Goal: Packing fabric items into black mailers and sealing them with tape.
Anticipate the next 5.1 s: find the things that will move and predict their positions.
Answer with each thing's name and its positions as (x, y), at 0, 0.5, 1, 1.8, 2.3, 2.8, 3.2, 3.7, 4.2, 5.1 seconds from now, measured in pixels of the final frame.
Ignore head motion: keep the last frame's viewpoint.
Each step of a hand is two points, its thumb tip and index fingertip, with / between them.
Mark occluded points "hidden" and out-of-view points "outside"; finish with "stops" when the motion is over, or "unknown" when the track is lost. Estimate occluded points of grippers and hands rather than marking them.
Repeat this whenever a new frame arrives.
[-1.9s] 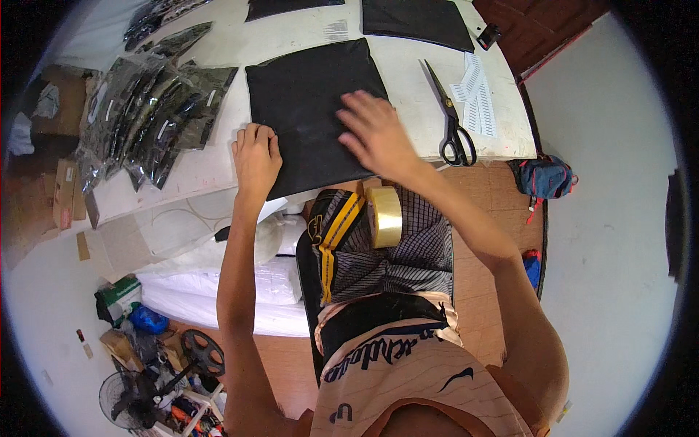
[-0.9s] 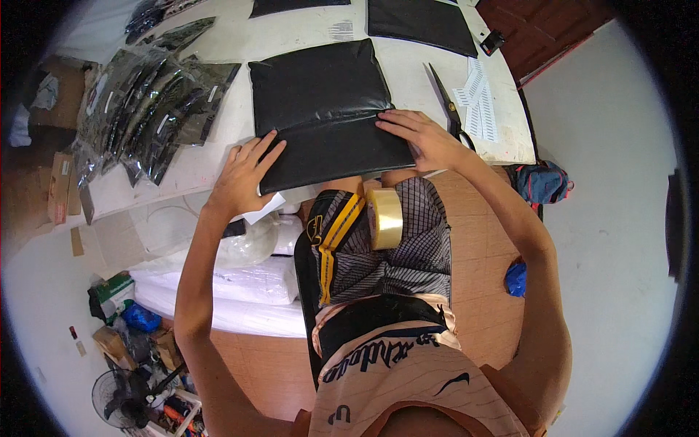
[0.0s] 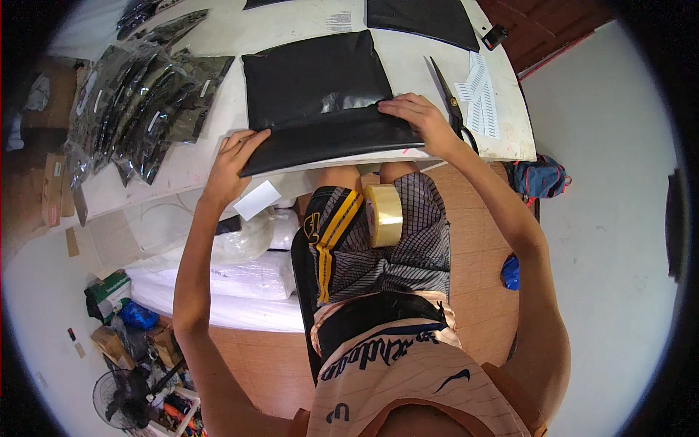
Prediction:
black plastic mailer: (322, 104) (313, 83) (315, 78) (315, 77) (315, 77) (318, 85) (324, 104) (335, 99) (333, 99) (327, 101)
left hand: (253, 160)/(266, 130) (244, 101)/(245, 113) (244, 80)/(241, 90) (247, 75)/(243, 87) (248, 82)/(240, 94) (257, 97)/(250, 113) (261, 118)/(254, 132) (318, 115)/(304, 93) (324, 112)/(304, 87) (326, 115)/(313, 86)
right hand: (397, 133)/(386, 108) (384, 80)/(385, 90) (382, 65)/(386, 75) (383, 66)/(387, 72) (382, 66)/(387, 72) (387, 79)/(393, 85) (387, 81)/(394, 88) (386, 77)/(390, 85) (385, 78)/(392, 82) (329, 95)/(331, 67)

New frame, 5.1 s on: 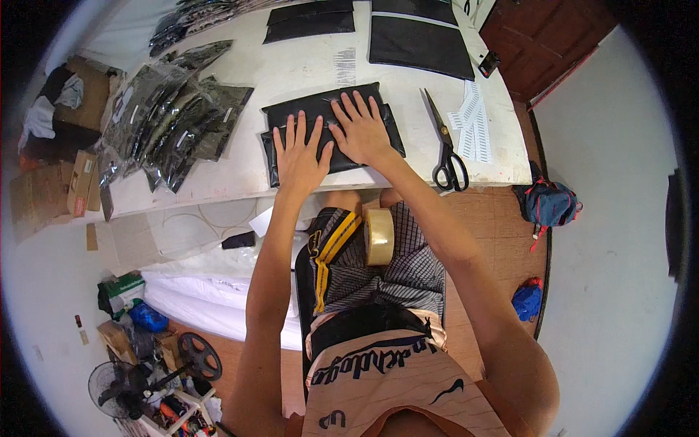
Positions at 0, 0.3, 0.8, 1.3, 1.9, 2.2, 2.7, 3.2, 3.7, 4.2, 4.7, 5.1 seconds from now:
left hand: (329, 144)/(319, 118) (328, 141)/(319, 116) (322, 126)/(315, 103) (321, 127)/(315, 99) (319, 121)/(312, 98) (318, 122)/(314, 101) (307, 103)/(309, 89) (312, 104)/(306, 86) (309, 97)/(300, 81) (340, 214)/(330, 205) (374, 234)/(364, 219) (371, 231)/(363, 218)
right hand: (333, 126)/(336, 100) (332, 125)/(336, 101) (331, 128)/(335, 103) (330, 128)/(334, 96) (328, 125)/(335, 98) (328, 129)/(335, 98) (329, 104)/(318, 96) (321, 107)/(311, 93) (327, 96)/(318, 82) (396, 187)/(396, 179) (381, 196)/(378, 198) (377, 201)/(374, 197)

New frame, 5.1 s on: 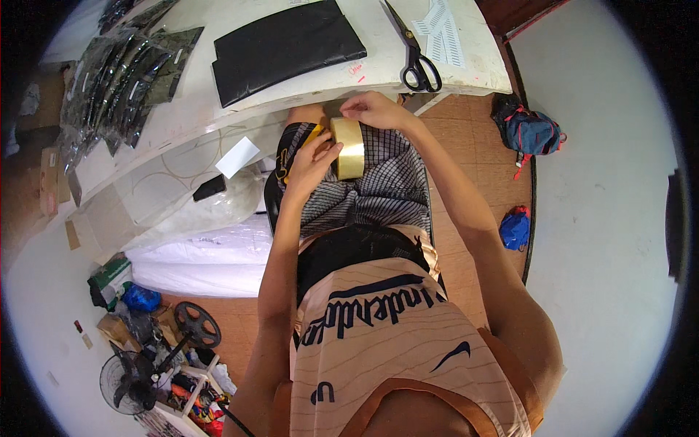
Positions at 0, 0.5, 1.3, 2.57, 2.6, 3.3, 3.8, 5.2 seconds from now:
roll of clear packing tape: (347, 147) (348, 148) (361, 164) (358, 173) stops
left hand: (341, 145)/(332, 136) (341, 145)/(332, 137) (361, 190)/(357, 169) (357, 200)/(354, 181) (357, 200)/(354, 181) (357, 198)/(354, 178) stops
right hand: (344, 116)/(341, 113) (338, 117)/(337, 116) (368, 141)/(364, 138) (362, 166)/(358, 153) (361, 167)/(358, 154) (365, 167)/(360, 155) (361, 166)/(358, 151) (361, 157)/(355, 149)

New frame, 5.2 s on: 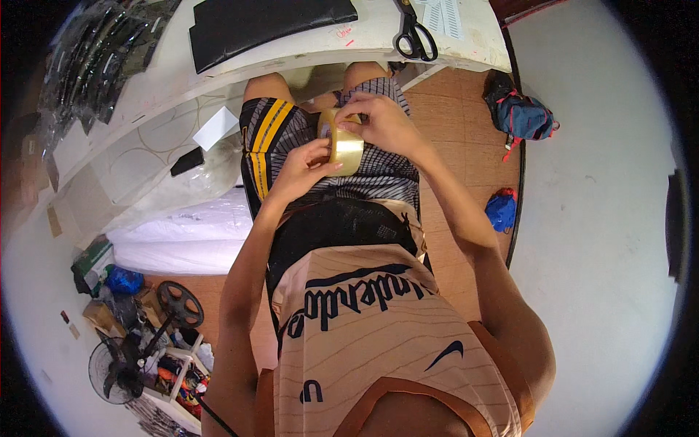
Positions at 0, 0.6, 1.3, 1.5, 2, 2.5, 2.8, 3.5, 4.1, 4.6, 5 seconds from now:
roll of clear packing tape: (343, 142) (341, 139) (335, 131) (337, 132) (332, 126) (331, 131) (331, 125) (327, 134) (328, 124) stops
large black-handled scissors: (410, 16) (410, 16) (410, 16) (410, 16) (410, 16) (410, 16) (418, 12) (413, 18) (448, 95) (400, 111) (400, 109)
left hand: (340, 165)/(338, 145) (339, 159)/(337, 139) (331, 137)/(321, 124) (332, 138)/(325, 124) (325, 122)/(316, 114) (324, 122)/(318, 111) (330, 138)/(329, 132) (324, 213)/(328, 205) (318, 104)/(317, 96) (316, 101)/(321, 97) (319, 100)/(324, 96)
right hand: (345, 127)/(340, 118) (347, 120)/(350, 112) (348, 101)/(342, 79) (330, 106)/(326, 100) (334, 99)/(335, 94) (330, 116)/(332, 112) (398, 44)/(410, 33) (405, 45)/(420, 33) (448, 141)/(463, 114) (430, 155)/(426, 113) (429, 148)/(424, 114)

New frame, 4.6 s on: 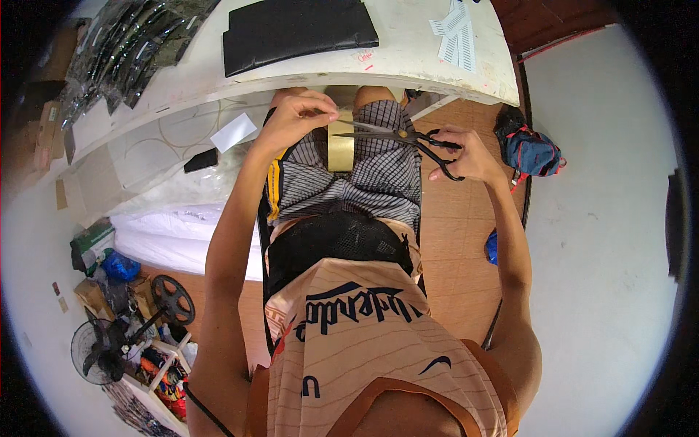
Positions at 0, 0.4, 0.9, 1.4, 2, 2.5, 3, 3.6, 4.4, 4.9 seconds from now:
large black-handled scissors: (408, 135) (409, 134) (417, 137) (442, 115) (435, 71) (427, 48) stops
strip of clear tape: hidden hidden (341, 94) (334, 126) (305, 120) (294, 118) (282, 108) (281, 110) (303, 84) (295, 27)
left hand: (332, 118)/(337, 115) (335, 117)/(340, 115) (329, 122)/(337, 103) (333, 149)/(336, 124) (309, 157)/(304, 130) (302, 151)/(291, 125) (290, 133)/(280, 116) (289, 135)/(279, 119) (295, 96)/(291, 83) (291, 40)/(288, 33)
right hand: (434, 180)/(434, 140) (433, 174)/(432, 140) (437, 176)/(442, 148) (440, 149)/(459, 137) (431, 97)/(449, 98) (422, 83)/(440, 72) (341, 111)/(341, 104) (341, 116)/(340, 117) (320, 83)/(317, 63) (295, 21)/(296, 15)

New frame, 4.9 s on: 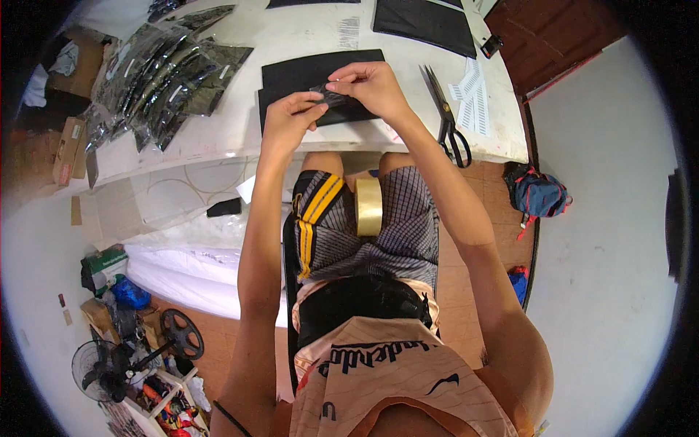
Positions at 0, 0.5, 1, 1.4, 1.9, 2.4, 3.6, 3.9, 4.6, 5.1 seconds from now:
strip of clear tape: (330, 95) (322, 59) (325, 67) (324, 76) (323, 80) (320, 75) (318, 74) (319, 75) (323, 75) (315, 76)
left hand: (326, 109)/(322, 100) (312, 64)/(309, 55) (308, 61)/(304, 53) (315, 72)/(312, 66) (314, 77)/(310, 71) (313, 72)/(309, 65) (315, 80)/(312, 66) (316, 82)/(313, 66) (317, 82)/(311, 58) (299, 73)/(295, 56)
right hand: (330, 89)/(331, 83) (328, 50)/(328, 48) (333, 55)/(331, 52) (330, 69)/(327, 64) (331, 78)/(329, 71) (330, 73)/(330, 65) (329, 76)/(330, 67) (329, 80)/(329, 67) (335, 69)/(336, 54) (315, 97)/(327, 71)

